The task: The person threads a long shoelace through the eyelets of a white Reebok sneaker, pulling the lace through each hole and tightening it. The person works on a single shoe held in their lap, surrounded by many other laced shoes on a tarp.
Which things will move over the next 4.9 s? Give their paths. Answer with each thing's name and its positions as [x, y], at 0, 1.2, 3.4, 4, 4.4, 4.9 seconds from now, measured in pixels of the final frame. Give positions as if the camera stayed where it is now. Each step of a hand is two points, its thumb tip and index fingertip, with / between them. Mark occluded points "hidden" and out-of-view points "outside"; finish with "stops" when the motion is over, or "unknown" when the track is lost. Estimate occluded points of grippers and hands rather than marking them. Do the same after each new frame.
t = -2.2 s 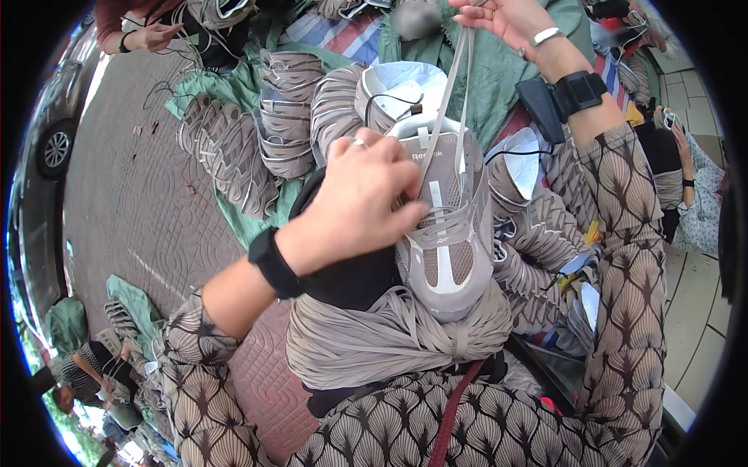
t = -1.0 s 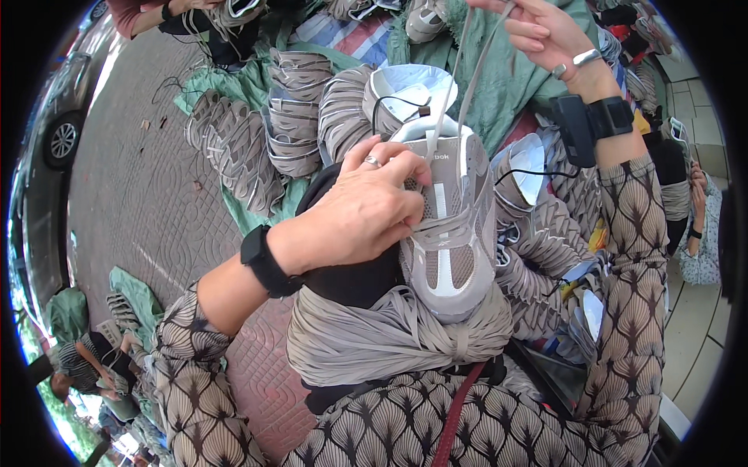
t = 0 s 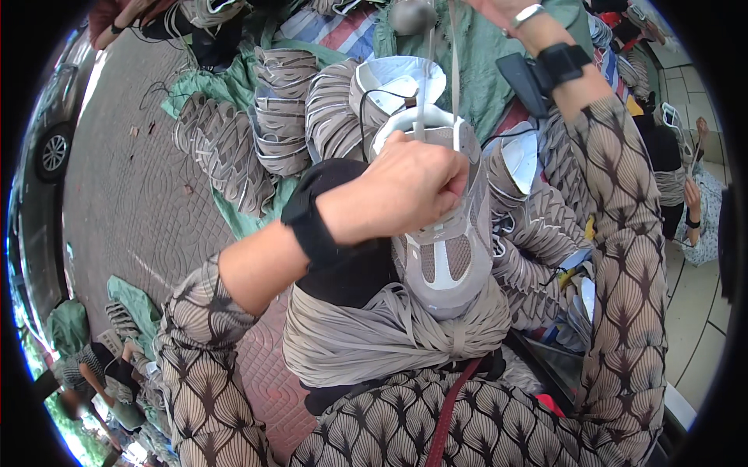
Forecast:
grey and white Reebok sneaker: [442, 215] [434, 206] [433, 213] [436, 219] [432, 219] [425, 214]
long grey shoelace: [439, 123] [440, 202] [424, 207] [433, 206] [432, 209] [409, 199]
left hand: [445, 191]/[448, 180] [104, 184]/[120, 167] [381, 217]/[374, 218] [390, 203]/[392, 192] [401, 205]/[389, 199] [382, 41]/[373, 45]
right hand: outside [677, 162]/[678, 174] [467, 186]/[478, 185] [484, 191]/[460, 163] [461, 199]/[477, 191] [377, 50]/[372, 65]

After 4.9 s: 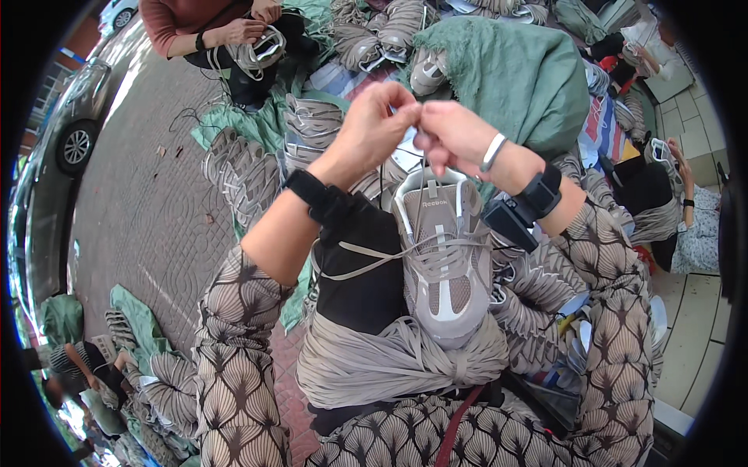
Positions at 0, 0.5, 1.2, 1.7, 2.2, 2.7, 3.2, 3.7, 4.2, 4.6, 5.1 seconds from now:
grey and white Reebok sneaker: [442, 253] [442, 253] [459, 255] [458, 255] [449, 256] stops
long grey shoelace: [430, 242] [442, 226] [458, 203] [460, 203] [451, 205] [455, 199] [450, 203] [449, 202] [451, 207] [463, 211] [448, 227]
left hand: [420, 108]/[412, 110] outside/[427, 2] [426, 238]/[424, 228] [429, 242]/[431, 234] [399, 244]/[414, 238] [432, 258]/[438, 249] [432, 213]/[440, 175] [454, 183]/[453, 197] [464, 205]/[459, 214] [464, 172]/[465, 202] [474, 206]/[478, 214]
right hand: [415, 115]/[409, 126] [441, 95]/[436, 125] [473, 69]/[463, 87] [511, 73]/[491, 92] [503, 74]/[489, 89] [481, 65]/[461, 73] [451, 48]/[452, 76] [460, 40]/[457, 56] [562, 40]/[538, 31] outside [646, 95]/[636, 92]

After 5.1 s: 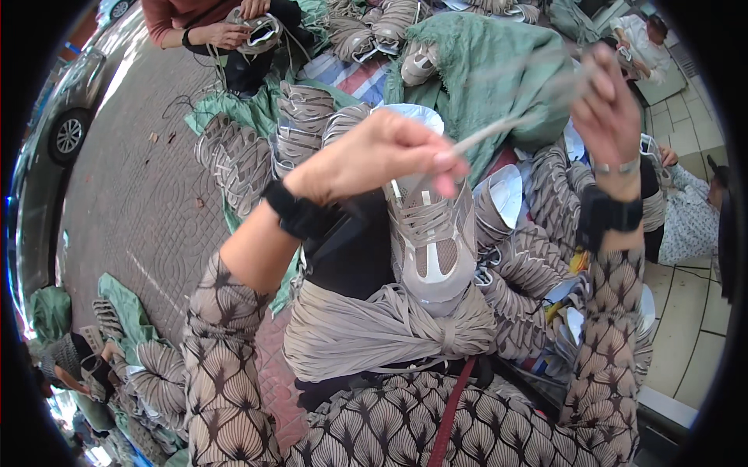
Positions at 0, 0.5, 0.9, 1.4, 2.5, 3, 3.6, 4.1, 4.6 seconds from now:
long grey shoelace: [430, 181] [430, 219] [424, 205] [424, 206] [423, 213] [425, 210] [420, 198] [437, 198] [421, 199]
left hand: [453, 158]/[458, 170] [473, 198]/[455, 197] [359, 205]/[355, 208] [433, 153]/[441, 170] [408, 200]/[405, 195] [418, 197]/[417, 198] [415, 188]/[403, 181] [450, 172]/[417, 163] [404, 125]/[416, 138]
right hand: [612, 64]/[601, 60] [503, 173]/[480, 166] [488, 201]/[485, 205] [443, 170]/[440, 173] [439, 227]/[437, 202] [458, 208]/[438, 199] [428, 196]/[429, 187] [494, 218]/[498, 203] [579, 241]/[580, 246]

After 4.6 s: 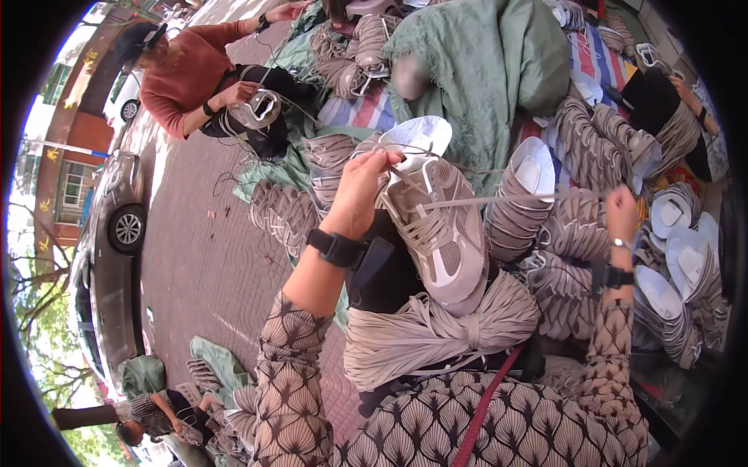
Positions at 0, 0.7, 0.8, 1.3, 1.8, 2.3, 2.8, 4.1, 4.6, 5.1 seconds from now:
long grey shoelace: [432, 208] [394, 197] [371, 201] [411, 223] [418, 207] [433, 214] [433, 210] [438, 221] [438, 223] [425, 213]
left hand: [384, 152]/[399, 159] [232, 178]/[253, 169] [219, 197]/[236, 186] [404, 222]/[412, 233] [320, 232]/[323, 210] [397, 229]/[408, 240] [431, 241]/[421, 242] [421, 210]/[412, 208] [421, 214]/[410, 210] [334, 227]/[331, 225]
right hand: [614, 190]/[617, 196] [421, 181]/[409, 169] [396, 196]/[386, 187] [421, 216]/[401, 204] [482, 189]/[459, 169] [526, 183]/[501, 166] [470, 191]/[461, 177] [446, 198]/[447, 197] [439, 201]/[444, 198] [494, 203]/[495, 188]

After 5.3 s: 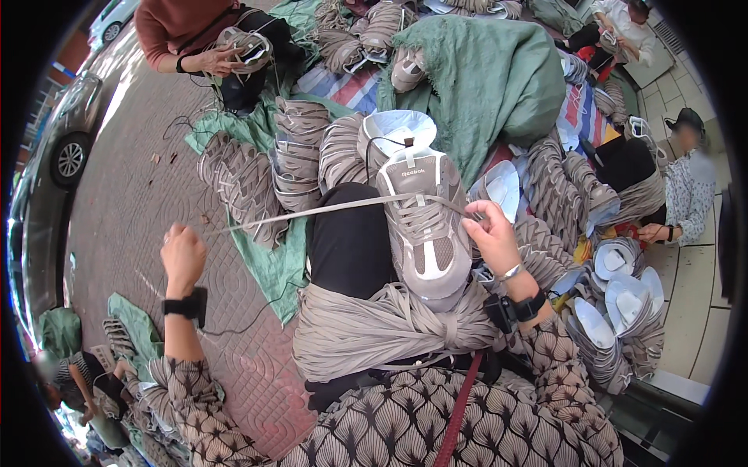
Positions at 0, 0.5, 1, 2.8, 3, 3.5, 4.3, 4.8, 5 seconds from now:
long grey shoelace: [414, 202] [428, 205] [434, 209] [431, 214] [432, 214] [429, 220] [418, 198] [426, 190] [427, 186]
left hand: [193, 241]/[191, 242] [178, 288]/[183, 290] [188, 269]/[190, 273] [393, 206]/[398, 187] [394, 208]/[402, 189] [401, 215]/[394, 209] [402, 33]/[415, 51] [398, 155]/[388, 153] [407, 209]/[398, 194]
right hand: [466, 223]/[468, 213] [529, 212]/[527, 203] [590, 210]/[585, 204] [472, 200]/[476, 205] [468, 202]/[475, 204] [467, 217]/[472, 200] [431, 4]/[425, 10] [448, 50]/[433, 60] [451, 46]/[431, 59]

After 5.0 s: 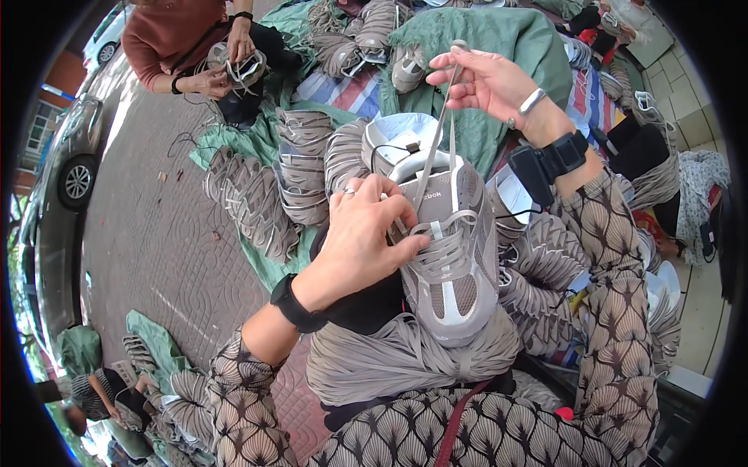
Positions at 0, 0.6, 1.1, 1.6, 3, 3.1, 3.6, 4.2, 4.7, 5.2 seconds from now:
long grey shoelace: [436, 212] [440, 208] [433, 209] [440, 211] [433, 226] [435, 224] [435, 230] [435, 233] [438, 234] [440, 236]
left hand: [415, 239]/[406, 224] [425, 246]/[423, 240] [384, 199]/[377, 184] [441, 157]/[445, 176] [283, 215]/[287, 197] [334, 208]/[347, 205] [378, 226]/[375, 228] [396, 232]/[388, 236] [393, 239]/[396, 218] [407, 218]/[400, 219]
right hand: [454, 48]/[432, 64] [459, 47]/[436, 61] [436, 34]/[424, 54] [418, 4]/[413, 25] [524, 192]/[515, 209] [496, 203]/[495, 218] [478, 200]/[495, 203] [475, 207]/[487, 203] [481, 215]/[468, 197] [469, 218]/[477, 205]

